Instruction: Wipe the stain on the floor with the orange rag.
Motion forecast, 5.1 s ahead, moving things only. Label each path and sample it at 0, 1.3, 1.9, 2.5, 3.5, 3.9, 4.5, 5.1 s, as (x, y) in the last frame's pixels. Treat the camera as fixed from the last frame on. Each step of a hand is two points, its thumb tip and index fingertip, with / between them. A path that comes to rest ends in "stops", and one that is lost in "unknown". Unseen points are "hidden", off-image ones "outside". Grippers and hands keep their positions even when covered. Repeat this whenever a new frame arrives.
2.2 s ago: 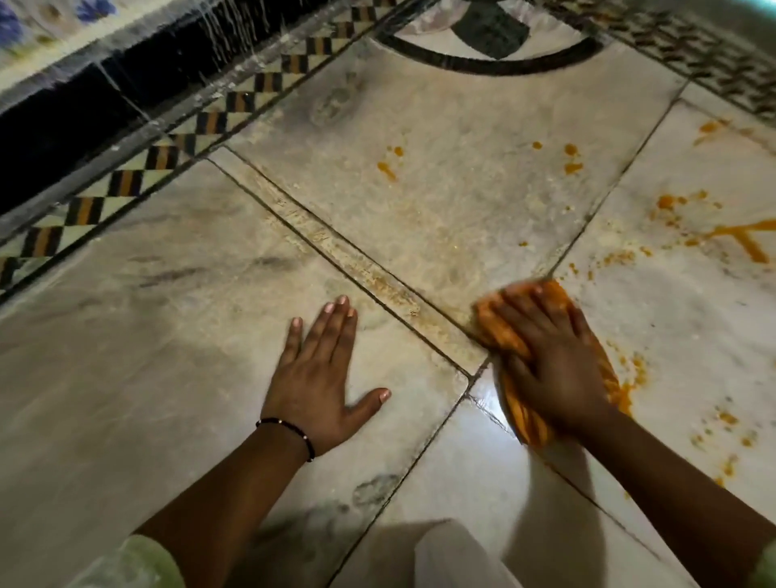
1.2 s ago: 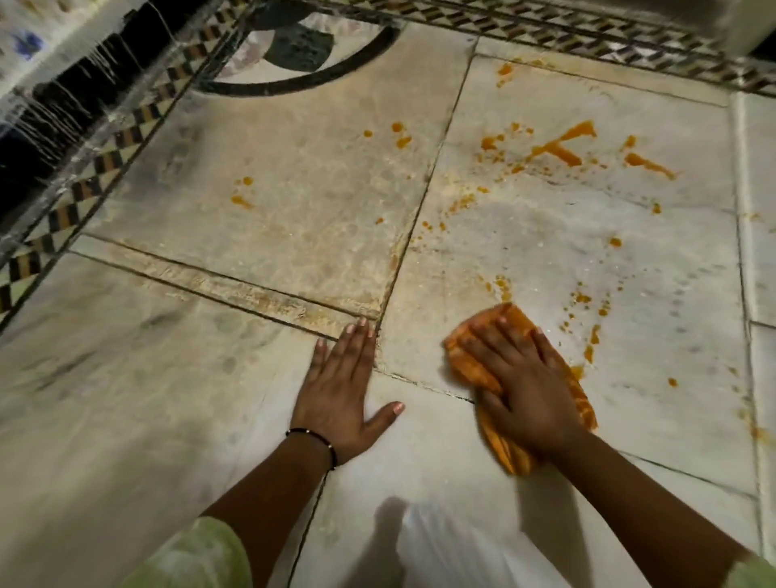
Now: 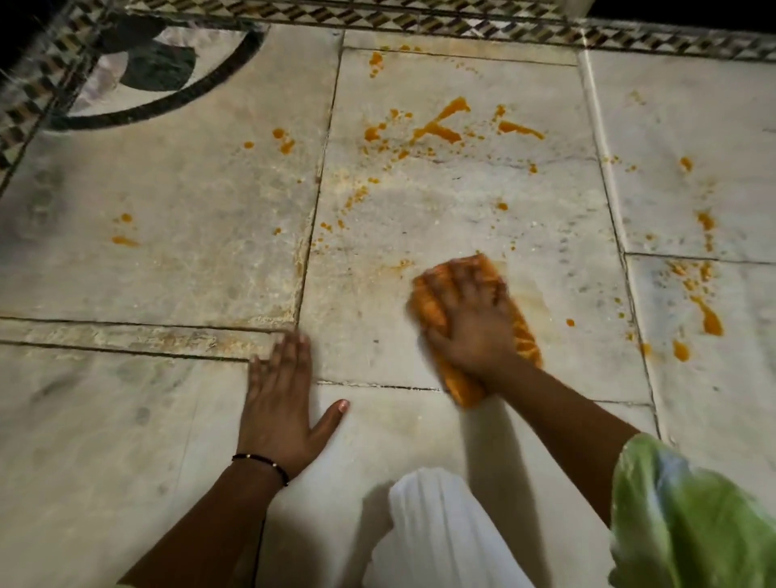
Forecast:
orange rag: (474, 327) (451, 321) (423, 279) (391, 255) (348, 246) (414, 299) (552, 394) (601, 398)
left hand: (344, 393)/(303, 334) (367, 395)/(328, 333) (362, 387)/(309, 331) (352, 380)/(307, 333) (304, 340)/(244, 293) (304, 341)/(245, 292) (418, 343)/(386, 282) (458, 355)/(443, 303)
right hand: (424, 320)/(433, 269) (416, 327)/(400, 283) (379, 278)/(371, 240) (345, 258)/(337, 222) (298, 256)/(289, 224) (382, 322)/(357, 287) (515, 405)/(493, 349) (558, 398)/(553, 337)

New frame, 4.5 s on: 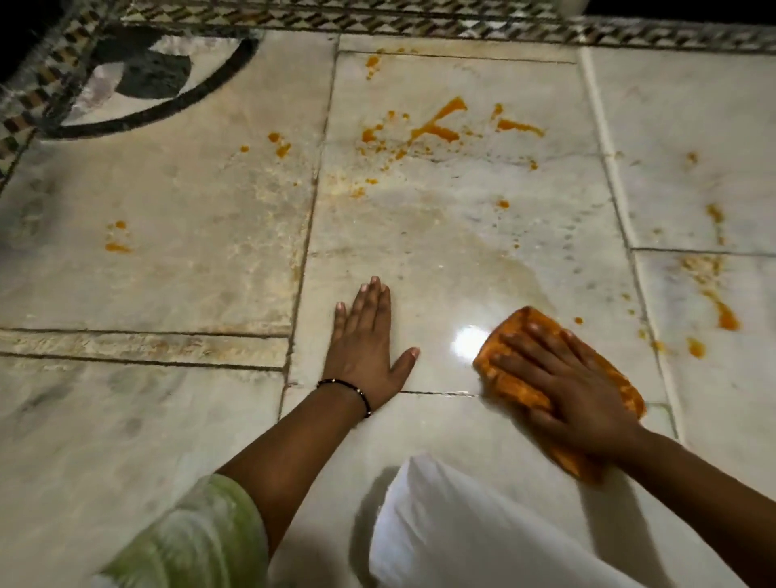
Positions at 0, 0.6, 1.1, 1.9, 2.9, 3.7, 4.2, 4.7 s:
orange rag: (558, 392) (609, 395) (615, 378) (674, 342) (725, 328) (577, 272) (559, 269) (576, 281)
left hand: (416, 343)/(380, 281) (458, 354)/(440, 302) (459, 355)/(443, 302) (535, 330)/(522, 281) (532, 331)/(519, 284) (484, 298)/(466, 248) stops
right hand: (519, 405)/(495, 347) (564, 396)/(556, 333) (569, 378)/(559, 328) (625, 317)/(633, 277) (680, 296)/(696, 261) (535, 273)/(523, 231) (514, 271)/(504, 228) (528, 275)/(524, 233)

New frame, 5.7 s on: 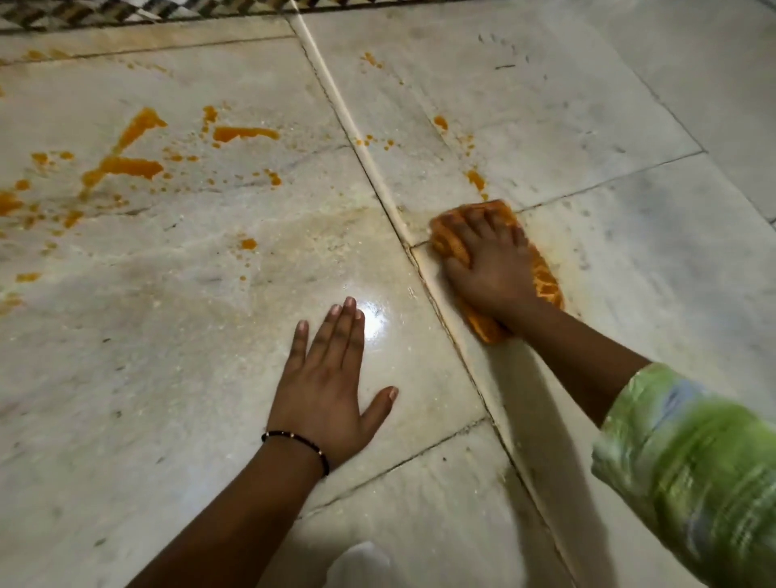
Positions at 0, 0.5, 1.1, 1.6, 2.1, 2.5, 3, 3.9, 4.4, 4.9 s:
orange rag: (495, 269) (523, 291) (479, 326) (488, 301) (490, 286) (520, 319) (399, 360) (208, 332) (127, 347) (43, 330)
left hand: (391, 381)/(355, 315) (391, 380)/(354, 314) (391, 379)/(354, 311) (391, 378)/(355, 312) (392, 378)/(356, 313) (390, 379)/(356, 314) (115, 465)/(107, 373) (68, 469)/(56, 377) outside outside
right hand: (446, 249)/(453, 210) (470, 263)/(486, 224) (424, 312)/(431, 262) (435, 277)/(444, 234) (434, 256)/(446, 219) (473, 316)/(467, 262) (363, 398)/(323, 336) (142, 335)/(141, 270) (27, 353)/(49, 286) outside

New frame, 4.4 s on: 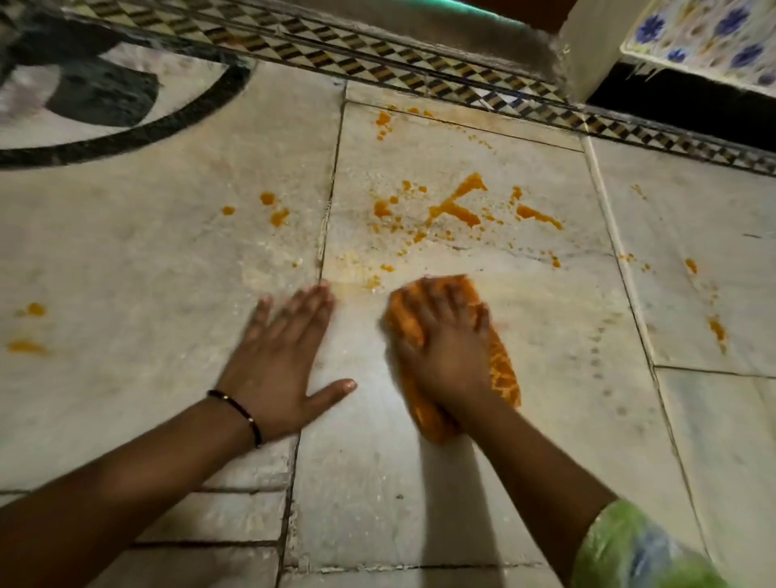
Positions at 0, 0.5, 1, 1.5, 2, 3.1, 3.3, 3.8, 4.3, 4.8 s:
orange rag: (451, 356) (406, 319) (375, 308) (356, 304) (365, 318) (256, 349) (219, 344) (137, 348) (121, 353) (245, 353)
left hand: (356, 376)/(329, 295) (305, 382)/(266, 306) (305, 382)/(264, 306) (306, 383)/(261, 306) (305, 380)/(259, 302) (3, 397)/outside outside outside (1, 427)/outside (83, 331)/(17, 257)
right hand: (394, 331)/(406, 286) (350, 293)/(356, 253) (313, 292)/(318, 246) (295, 300)/(289, 252) (308, 313)/(296, 266) (299, 273)/(308, 246) (142, 391)/(179, 302) (131, 396)/(88, 342) (113, 412)/(69, 345) (225, 400)/(211, 332)

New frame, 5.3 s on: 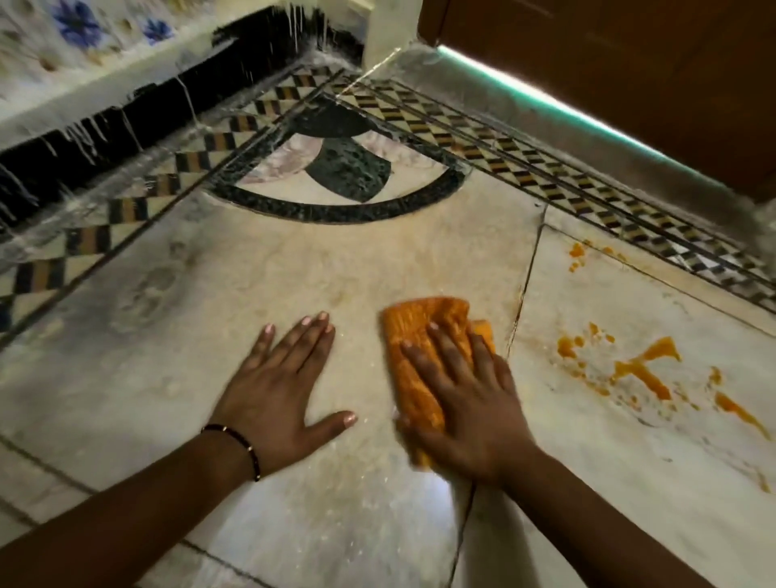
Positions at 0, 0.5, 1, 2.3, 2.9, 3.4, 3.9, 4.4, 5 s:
orange rag: (441, 378) (424, 327) (457, 364) outside outside outside outside outside outside
left hand: (356, 407)/(327, 330) (355, 413)/(330, 328) (356, 412)/(331, 328) (655, 539)/(604, 435) (657, 540)/(611, 434) (656, 541)/(612, 437) outside/(750, 524) outside/(770, 551) outside
right hand: (403, 419)/(414, 338) (386, 354)/(390, 288) (416, 383)/(422, 314) outside/(761, 521) outside outside outside outside outside

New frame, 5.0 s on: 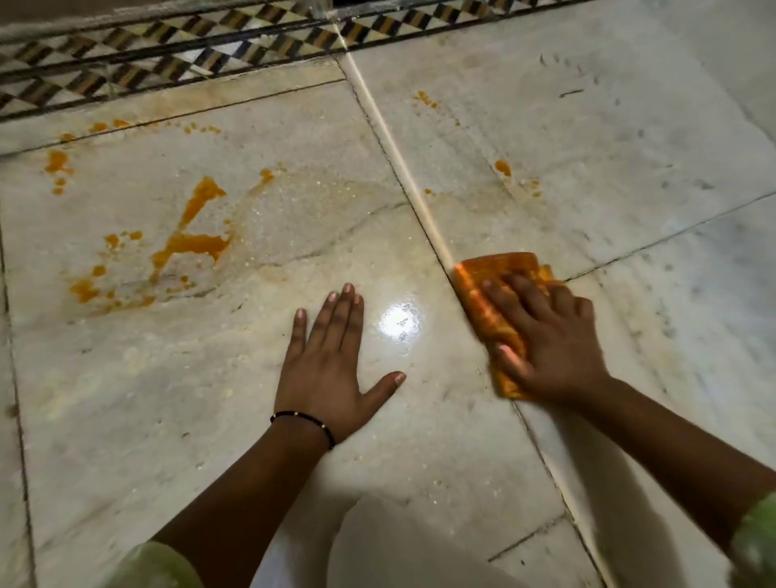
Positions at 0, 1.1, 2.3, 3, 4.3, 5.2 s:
orange rag: (515, 324) (461, 332) (507, 261) (525, 211) (454, 198) (453, 284)
left hand: (400, 364)/(355, 294) (401, 363)/(356, 289) (397, 304)/(354, 245) (398, 300)/(353, 239) (399, 301)/(354, 242) (258, 364)/(262, 264)
right hand: (493, 341)/(489, 280) (426, 356)/(427, 290) (491, 285)/(479, 232) (503, 212)/(514, 167) (420, 207)/(423, 159) (443, 315)/(416, 252)

